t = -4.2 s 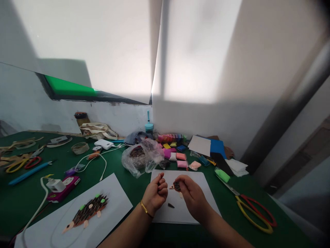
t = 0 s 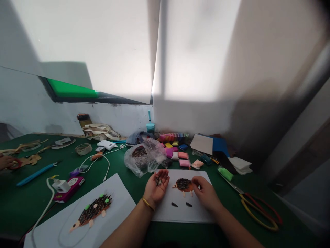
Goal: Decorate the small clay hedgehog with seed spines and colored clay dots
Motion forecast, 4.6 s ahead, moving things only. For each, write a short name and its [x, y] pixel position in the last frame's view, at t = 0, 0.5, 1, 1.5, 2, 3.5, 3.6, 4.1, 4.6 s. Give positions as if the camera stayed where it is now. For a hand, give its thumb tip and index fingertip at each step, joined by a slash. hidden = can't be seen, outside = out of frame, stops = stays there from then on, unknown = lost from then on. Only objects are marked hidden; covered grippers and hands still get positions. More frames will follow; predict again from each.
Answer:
dark sunflower seed: [191, 182] [189, 182] [188, 185] [186, 189] [185, 187] [185, 187] [185, 187] [188, 186] [187, 183]
right hand: [194, 184]/[192, 184] [192, 184]/[188, 183] [192, 187]/[188, 187] [189, 190]/[186, 190] [188, 188]/[186, 191] [187, 188]/[185, 191] [187, 189]/[185, 191] [191, 188]/[188, 190] [190, 185]/[187, 187]

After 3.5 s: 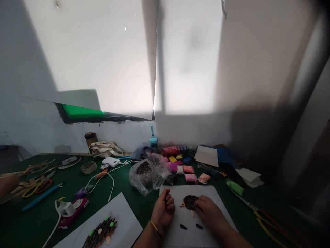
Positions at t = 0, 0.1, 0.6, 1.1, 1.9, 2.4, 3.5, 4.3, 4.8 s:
dark sunflower seed: hidden hidden hidden hidden hidden hidden [201, 189] [197, 203] [197, 205]
left hand: [166, 189]/[168, 191] [166, 189]/[168, 191] [166, 189]/[168, 191] [166, 189]/[168, 191] [167, 188]/[169, 189] [167, 189]/[169, 189] [165, 187]/[170, 183] stops
right hand: [196, 206]/[194, 210] [197, 207]/[195, 210] [201, 206]/[198, 209] [199, 202]/[196, 205] [199, 202]/[196, 202] [200, 200]/[197, 201] [204, 192]/[200, 189] [202, 204]/[199, 204] [202, 206]/[199, 206]

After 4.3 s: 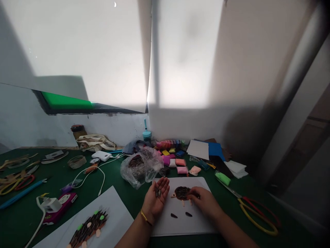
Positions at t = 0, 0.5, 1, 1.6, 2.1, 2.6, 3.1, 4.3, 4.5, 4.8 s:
handful of sunflower seeds: [158, 192] [158, 191] [158, 192] [158, 192] [158, 192] [158, 192] [158, 192] [164, 196] [167, 198] [161, 192]
left hand: [157, 181]/[162, 179] [157, 181]/[162, 179] [157, 181]/[162, 179] [157, 181]/[162, 179] [158, 181]/[162, 179] [158, 180]/[163, 179] [158, 181]/[163, 179] [162, 182]/[169, 180] [167, 183]/[174, 182] [160, 181]/[167, 178]
right hand: [192, 195]/[189, 195] [192, 197]/[189, 197] [191, 198]/[188, 200] [192, 198]/[188, 196] [190, 197]/[187, 198] [189, 197]/[186, 199] [190, 198]/[187, 199] [176, 201]/[174, 200] [173, 199]/[170, 200] [190, 184]/[188, 184]

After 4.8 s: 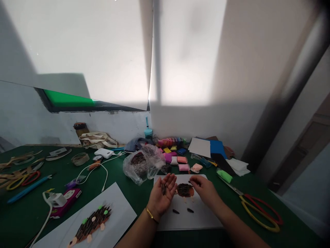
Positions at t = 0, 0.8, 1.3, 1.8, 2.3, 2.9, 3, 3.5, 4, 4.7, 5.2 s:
handful of sunflower seeds: [163, 189] [160, 189] [160, 189] [160, 189] [160, 189] [161, 189] [160, 189] [166, 195] [163, 191] stops
dark sunflower seed: [189, 181] [190, 190] [189, 190] [188, 190] [188, 189] [188, 189] [188, 189] hidden hidden hidden hidden
left hand: [162, 177]/[169, 175] [158, 178]/[164, 176] [159, 178]/[165, 176] [159, 178]/[165, 176] [160, 178]/[164, 177] [159, 178]/[164, 176] [159, 178]/[164, 176] [167, 181]/[173, 184] [161, 179]/[167, 177] stops
right hand: [192, 181]/[189, 181] [193, 193]/[189, 191] [192, 193]/[189, 191] [192, 192]/[188, 190] [191, 191]/[188, 193] [191, 191]/[188, 193] [191, 191]/[188, 191] [171, 190]/[166, 189] [196, 185]/[192, 183] [193, 190]/[190, 189] [193, 190]/[189, 190]

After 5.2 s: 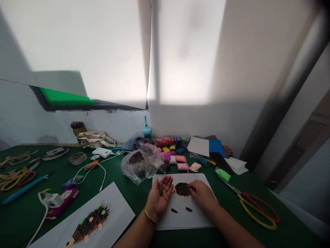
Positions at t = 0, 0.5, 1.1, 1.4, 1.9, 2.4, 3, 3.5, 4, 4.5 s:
dark sunflower seed: hidden hidden hidden hidden [177, 177] [192, 181] [190, 185] stops
right hand: [191, 189]/[188, 189] [191, 189]/[189, 190] [191, 187]/[188, 188] [180, 189]/[177, 191] [178, 178]/[176, 182] [195, 183]/[191, 181] [193, 186]/[190, 187] stops

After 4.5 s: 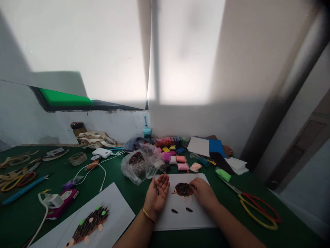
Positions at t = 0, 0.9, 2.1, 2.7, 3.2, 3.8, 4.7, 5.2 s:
handful of sunflower seeds: [157, 189] [158, 190] [162, 191] [170, 202] hidden hidden hidden hidden
dark sunflower seed: hidden hidden hidden hidden [193, 182] [191, 191] [191, 190] hidden
dark sunflower seed: hidden hidden hidden hidden [157, 193] [157, 195] [157, 195] [166, 197]
left hand: [156, 177]/[162, 175] [156, 178]/[162, 175] [159, 177]/[168, 175] [169, 182]/[181, 185] [156, 180]/[161, 178] [154, 181]/[161, 178] [156, 181]/[163, 179] [162, 180]/[170, 179]
right hand: [192, 186]/[189, 188] [191, 188]/[190, 190] [186, 187]/[182, 187] [180, 192]/[176, 193] [197, 182]/[195, 181] [194, 192]/[190, 192] [193, 192]/[190, 193] [187, 198]/[181, 193]

